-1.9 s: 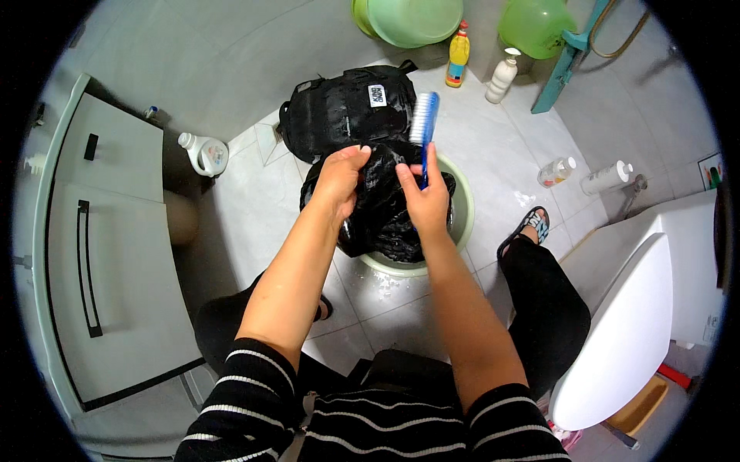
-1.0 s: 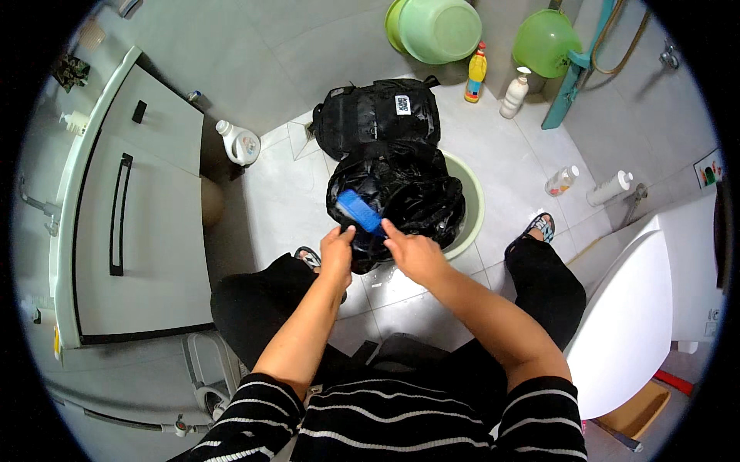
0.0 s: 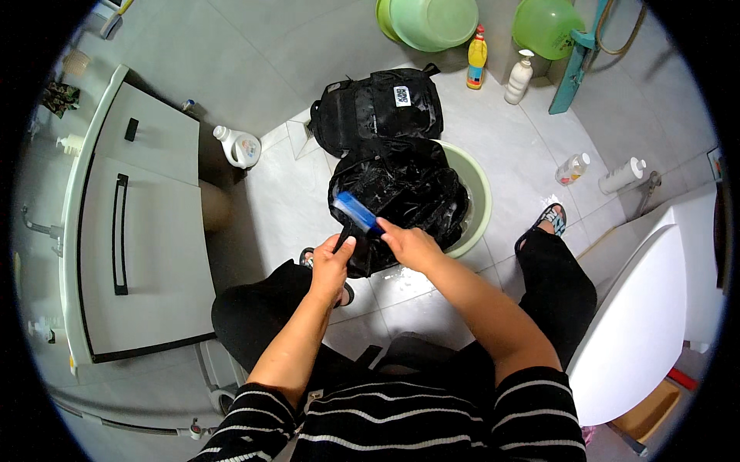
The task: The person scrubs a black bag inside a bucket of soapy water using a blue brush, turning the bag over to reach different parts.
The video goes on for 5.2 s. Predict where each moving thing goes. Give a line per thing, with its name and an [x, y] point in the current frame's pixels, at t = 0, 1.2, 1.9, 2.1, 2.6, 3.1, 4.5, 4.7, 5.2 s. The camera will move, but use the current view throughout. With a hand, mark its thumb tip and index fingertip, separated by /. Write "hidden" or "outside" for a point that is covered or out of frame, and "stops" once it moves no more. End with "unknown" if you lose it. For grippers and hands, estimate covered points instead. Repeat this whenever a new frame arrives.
wet black bag: [397, 199] [417, 185] [420, 182] [414, 181] [398, 183] [399, 192] [401, 185] stops
blue scrub brush: [357, 214] [370, 149] [389, 163] [395, 155] [467, 167] [451, 192] [383, 210] [379, 201] [405, 171]
left hand: [353, 239]/[361, 237] [353, 147]/[369, 147] [367, 156]/[381, 160] [369, 163]/[384, 172] [425, 186]/[429, 184] [436, 241]/[442, 222] [369, 208]/[385, 207] [367, 189]/[388, 186] [392, 185]/[413, 191]
right hand: [388, 236]/[385, 221] [384, 198]/[391, 172] [402, 207]/[411, 182] [408, 195]/[413, 176] [466, 193]/[471, 186] [445, 218]/[457, 202] [409, 233]/[404, 219] [406, 227]/[401, 213] [420, 197]/[421, 184]

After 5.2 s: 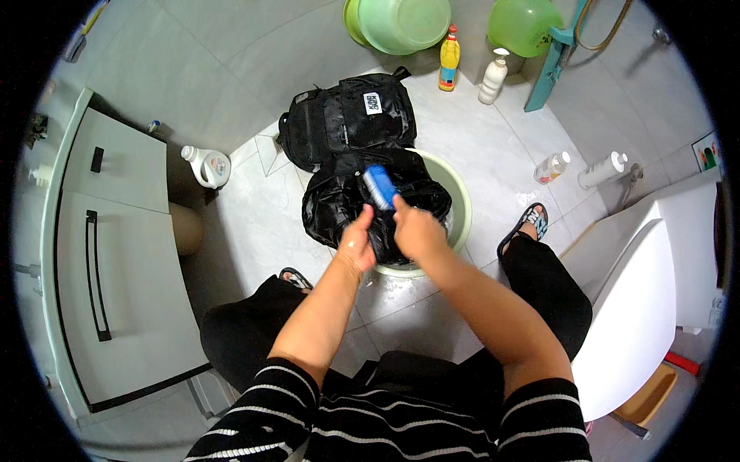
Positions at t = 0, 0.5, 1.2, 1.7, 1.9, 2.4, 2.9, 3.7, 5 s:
blue scrub brush: [380, 188] [383, 205] [344, 209] [406, 180] [398, 175] [364, 172] [380, 158] [403, 227] [402, 237]
left hand: [367, 204]/[390, 207] [374, 238]/[383, 229] [296, 207]/[310, 206] [323, 149]/[343, 143] [359, 176]/[351, 181] [363, 200]/[360, 190] [366, 213]/[359, 202] [336, 179]/[354, 173] [320, 148]/[333, 144]
right hand: [398, 216]/[398, 201] [411, 226]/[404, 210] [372, 236]/[365, 218] [418, 205]/[417, 194] [412, 201]/[413, 189] [396, 200]/[384, 184] [397, 188]/[391, 173] [399, 254]/[405, 236] [403, 264]/[408, 247]

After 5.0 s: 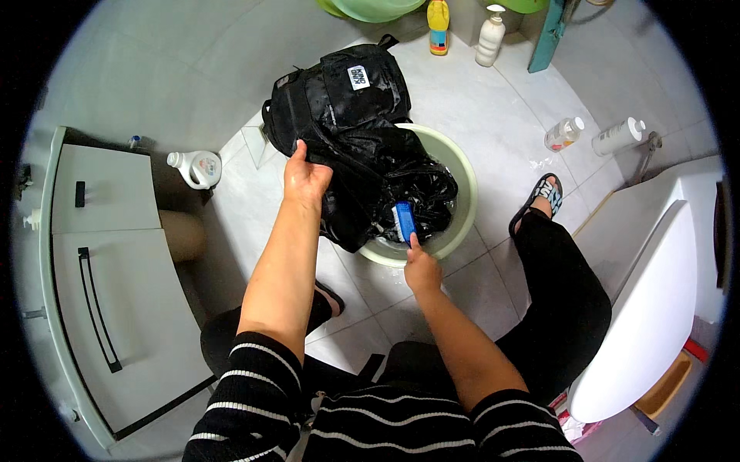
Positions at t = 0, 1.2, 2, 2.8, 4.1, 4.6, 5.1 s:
wet black bag: [372, 179] [365, 138] [371, 191] [380, 187] [399, 192] [411, 177] [408, 185]
blue scrub brush: [404, 223] [463, 153] [427, 179] [445, 145] [444, 154] [503, 114] [474, 101]
left hand: [300, 139]/[315, 132] [326, 108]/[342, 94] [327, 223]/[318, 237] [399, 237]/[410, 217] [386, 212]/[367, 201] [346, 144]/[349, 116] [401, 219]/[370, 158]
right hand: [407, 252]/[411, 233] [443, 195]/[459, 173] [422, 209]/[436, 193] [422, 186]/[445, 171] [423, 212]/[430, 194] [449, 174]/[451, 157] [428, 160]/[477, 128]

